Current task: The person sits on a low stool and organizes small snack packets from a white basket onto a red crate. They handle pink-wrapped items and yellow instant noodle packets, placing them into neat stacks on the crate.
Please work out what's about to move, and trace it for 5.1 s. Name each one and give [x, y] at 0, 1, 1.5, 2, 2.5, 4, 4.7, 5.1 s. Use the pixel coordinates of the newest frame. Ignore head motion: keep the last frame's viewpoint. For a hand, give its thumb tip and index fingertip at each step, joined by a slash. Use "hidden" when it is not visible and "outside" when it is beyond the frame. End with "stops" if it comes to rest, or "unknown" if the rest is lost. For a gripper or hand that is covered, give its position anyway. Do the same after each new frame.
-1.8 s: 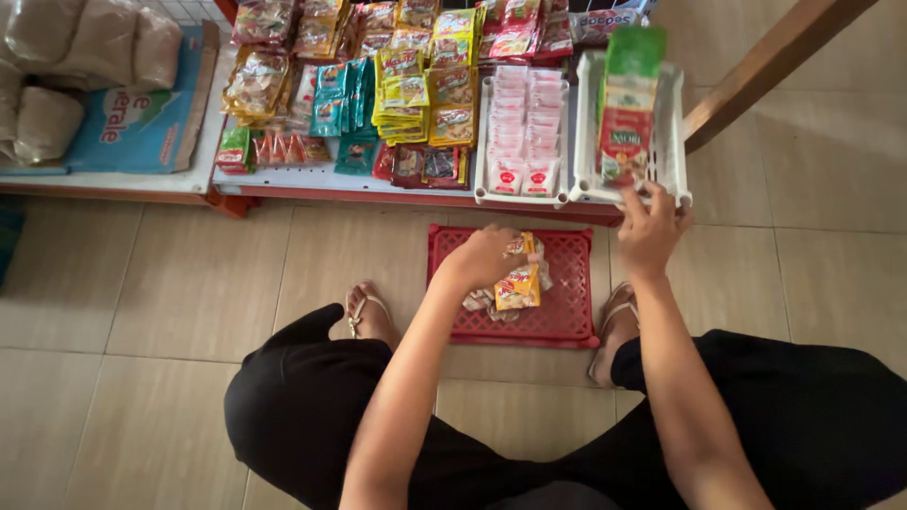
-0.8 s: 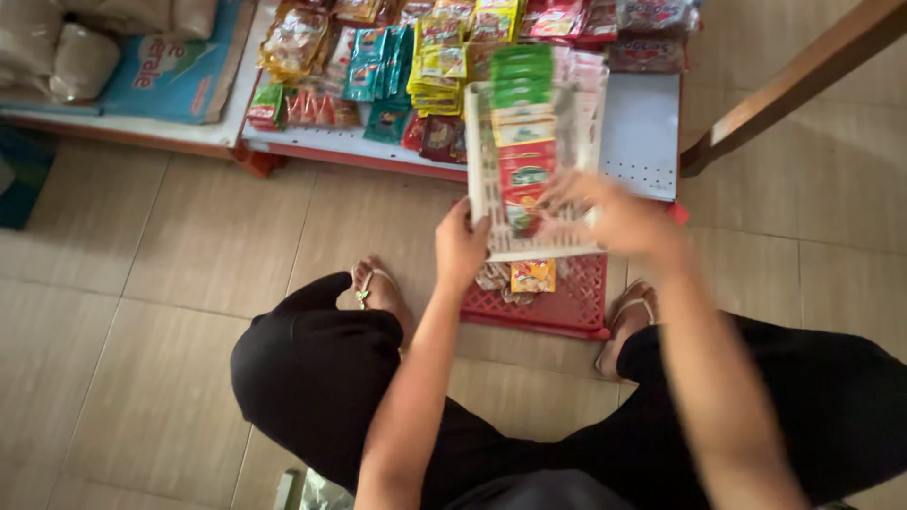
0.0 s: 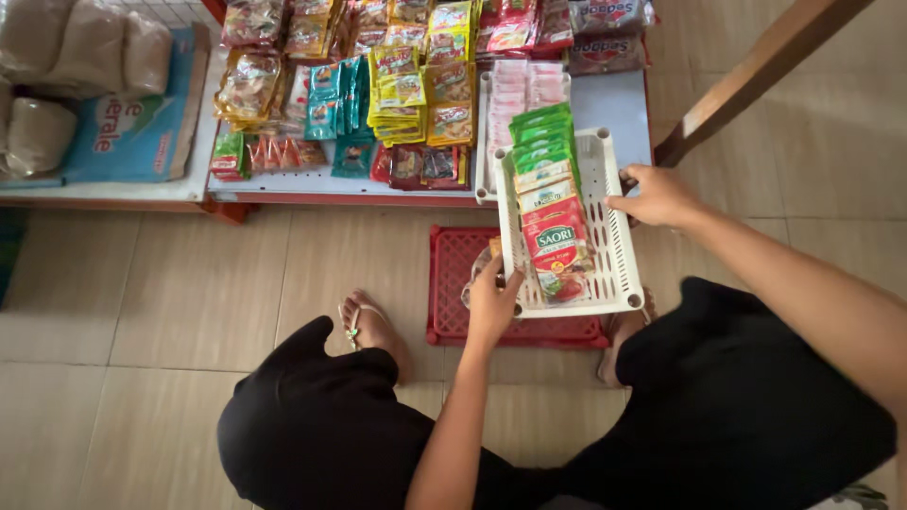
white slotted plastic basket: [568, 227] [543, 217] stops
stack of green sachets: [543, 137] [514, 136] [518, 138] [517, 150] [513, 148] [522, 137] [509, 137] [519, 134]
bunch of red and cream sauce sachets: [554, 237] [533, 225] [533, 223] [535, 226] [536, 225] [532, 222] [531, 222] [537, 227]
left hand: [520, 272]/[510, 255] [504, 254]/[483, 226] [504, 253]/[483, 222] [504, 251]/[483, 222] [504, 253]/[483, 225] [509, 250]/[485, 224] stops
right hand: [606, 201]/[617, 184] [529, 149]/[520, 100] [533, 159]/[526, 128] [535, 166]/[526, 145] [539, 156]/[533, 144] [554, 145]/[556, 133] [557, 136]/[539, 117] [506, 170]/[498, 163]

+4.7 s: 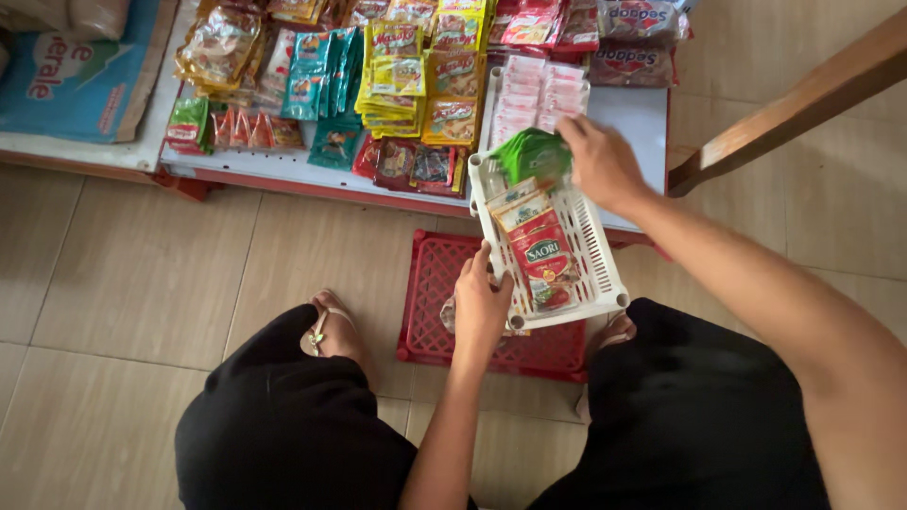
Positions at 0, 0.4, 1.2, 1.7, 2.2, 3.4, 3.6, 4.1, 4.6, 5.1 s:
stack of green sachets: [533, 156] [549, 155] [552, 170] [527, 168] [524, 168] [519, 166] [520, 166] stops
right hand: [577, 156]/[562, 133] [517, 186]/[510, 177] [513, 187]/[497, 179] [564, 210]/[542, 126] [561, 217]/[536, 131] [548, 194]/[548, 120] [554, 198]/[548, 118] [543, 224]/[552, 206] [550, 240]/[561, 198] [563, 266]/[578, 204]

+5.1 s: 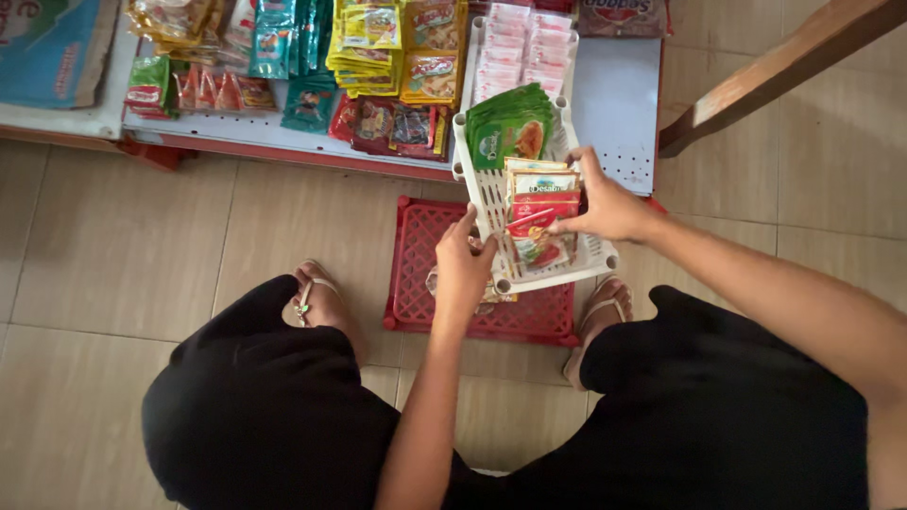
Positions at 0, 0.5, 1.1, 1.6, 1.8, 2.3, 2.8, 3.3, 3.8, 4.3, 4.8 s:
white slotted plastic basket: [533, 198] [533, 198] [532, 196] [532, 195] [530, 196] [526, 200] [533, 194] [532, 200] [527, 191] [451, 164] [439, 172]
stack of green sachets: [510, 126] [504, 118] [503, 105] [503, 103] [504, 103] [508, 106] [516, 103] [506, 108] [511, 98] [412, 59] [423, 61]
bunch of red and cream sauce sachets: [543, 210] [514, 172] [518, 159] [513, 156] [516, 157] [511, 163] [520, 160] [519, 165] [517, 156] [440, 130] [430, 133]
white basket of pink packets: [523, 62] [523, 62] [523, 62] [523, 62] [523, 62] [523, 62] [523, 62] [523, 62] [523, 62] [523, 62] [525, 93]
left hand: [495, 237]/[472, 205] [496, 238]/[473, 206] [494, 235]/[472, 204] [495, 233]/[470, 201] [491, 235]/[470, 201] [515, 212]/[474, 136] [514, 200]/[474, 118] [521, 204]/[460, 111] [493, 216]/[475, 184] [408, 192]/[396, 178] [389, 191]/[372, 166]
right hand: [551, 228]/[567, 162] [527, 153]/[476, 140] [538, 202]/[533, 95] [523, 192]/[566, 98] [520, 199]/[566, 99] [519, 198]/[537, 104] [531, 189]/[567, 77] [514, 140]/[533, 79] [565, 192]/[564, 169] [569, 129]/[566, 117] [559, 147]/[566, 161]

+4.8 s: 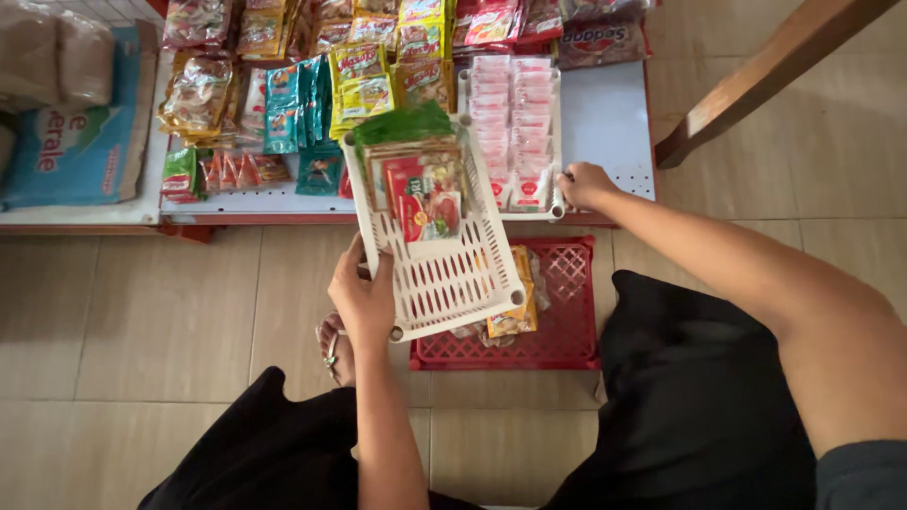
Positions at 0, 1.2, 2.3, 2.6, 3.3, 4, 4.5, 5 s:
white slotted plastic basket: [432, 227] [513, 225] [512, 207] [509, 206] [512, 196] [504, 189] stops
stack of green sachets: [404, 127] [500, 131] [503, 125] [499, 124] [501, 113] stops
bunch of red and cream sauce sachets: [419, 191] [507, 189] [507, 180] [503, 180] [509, 169] [503, 164] stops
white basket of pink packets: [512, 135] [622, 144] [618, 145] [616, 150] [619, 146] stops
left hand: [386, 252]/[367, 230] [470, 242]/[453, 219] [466, 220]/[455, 200] [464, 221]/[445, 202] [464, 215]/[451, 198] [471, 246]/[442, 215] [476, 246]/[450, 215] [457, 244]/[449, 214]
right hand: [556, 178]/[565, 190] [601, 199]/[604, 161] [600, 204]/[595, 167] [596, 207]/[593, 168] [580, 221]/[588, 197] [603, 218]/[613, 178] [602, 190]/[607, 157] [607, 231]/[592, 217]

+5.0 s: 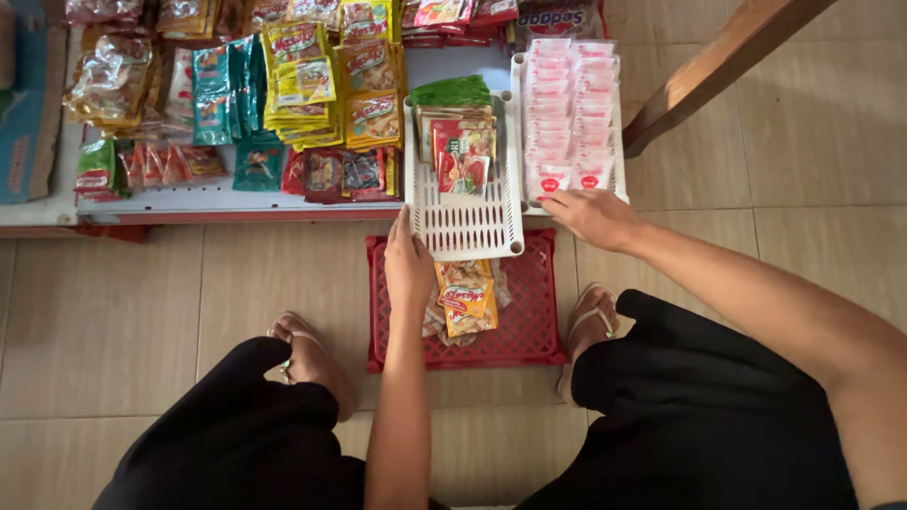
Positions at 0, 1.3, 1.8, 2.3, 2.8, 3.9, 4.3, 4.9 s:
stack of green sachets: [451, 92] [449, 101] [446, 93] [442, 93] [437, 88] stops
bunch of red and cream sauce sachets: [459, 150] [456, 155] [453, 152] [447, 144] [441, 138] [443, 136] stops
left hand: [413, 236]/[403, 205] [436, 230]/[427, 202] [431, 196]/[421, 160] [444, 180]/[403, 135] [422, 174]/[392, 108] [422, 167]/[391, 109] stops
right hand: [563, 218]/[548, 204] [520, 208]/[519, 194] [457, 201]/[495, 130] [472, 171]/[492, 129] [441, 173]/[487, 124] [438, 170]/[488, 129] [438, 171]/[488, 103] [442, 161]/[486, 94]

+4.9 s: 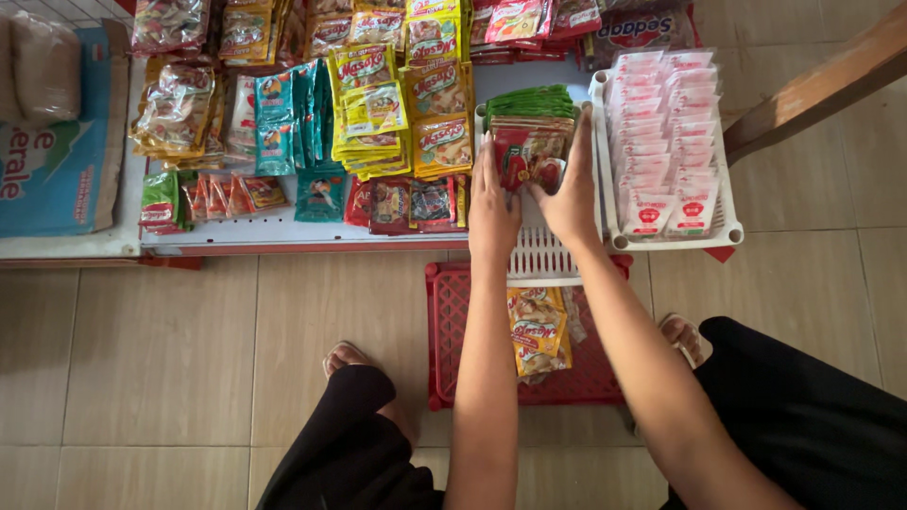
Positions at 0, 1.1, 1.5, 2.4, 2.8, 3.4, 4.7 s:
stack of yellow packets: [539, 331] [539, 331] [539, 331] [539, 331] [539, 331] [539, 331] [531, 302]
left hand: [514, 193]/[485, 139] [514, 193]/[487, 137] [513, 194]/[486, 138] [510, 195]/[494, 138] [509, 197]/[493, 136] [507, 210]/[491, 151] [492, 305]/[487, 281]
right hand: [528, 184]/[588, 116] [529, 184]/[570, 120] [530, 185]/[569, 120] [527, 186]/[568, 121] [526, 186]/[569, 120] [530, 175]/[592, 110] [542, 307]/[563, 277]

